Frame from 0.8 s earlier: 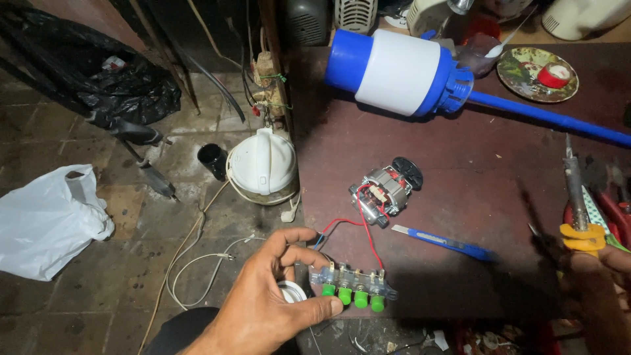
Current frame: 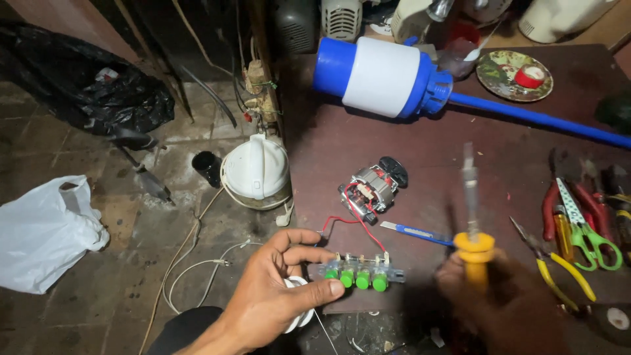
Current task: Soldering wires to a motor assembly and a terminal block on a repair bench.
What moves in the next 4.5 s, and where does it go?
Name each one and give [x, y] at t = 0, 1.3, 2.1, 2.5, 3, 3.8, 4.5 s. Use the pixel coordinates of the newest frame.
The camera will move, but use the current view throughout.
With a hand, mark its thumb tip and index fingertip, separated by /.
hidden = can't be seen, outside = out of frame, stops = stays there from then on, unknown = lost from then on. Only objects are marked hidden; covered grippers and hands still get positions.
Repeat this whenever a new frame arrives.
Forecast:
yellow-handled soldering iron: [473, 237] [501, 222] [460, 227] [398, 229] [418, 230] [406, 235] [428, 218]
switch block with green buttons: [357, 273] [293, 207] [308, 219] [350, 254] [366, 271] [355, 267] [366, 239]
white spool of solder wire: [298, 301] [265, 277] [279, 296] [308, 334] [312, 330] [320, 323] [328, 318]
left hand: [340, 287]/[322, 241] [274, 225]/[270, 257] [293, 241]/[300, 245] [333, 282]/[342, 253] [336, 296]/[346, 267] [343, 299]/[334, 257] [354, 284]/[349, 234]
right hand: [445, 276]/[450, 264] [457, 252]/[469, 241] [423, 263]/[432, 257] [362, 267]/[385, 247] [385, 270]/[397, 251] [396, 254]/[394, 265] [397, 255]/[403, 252]

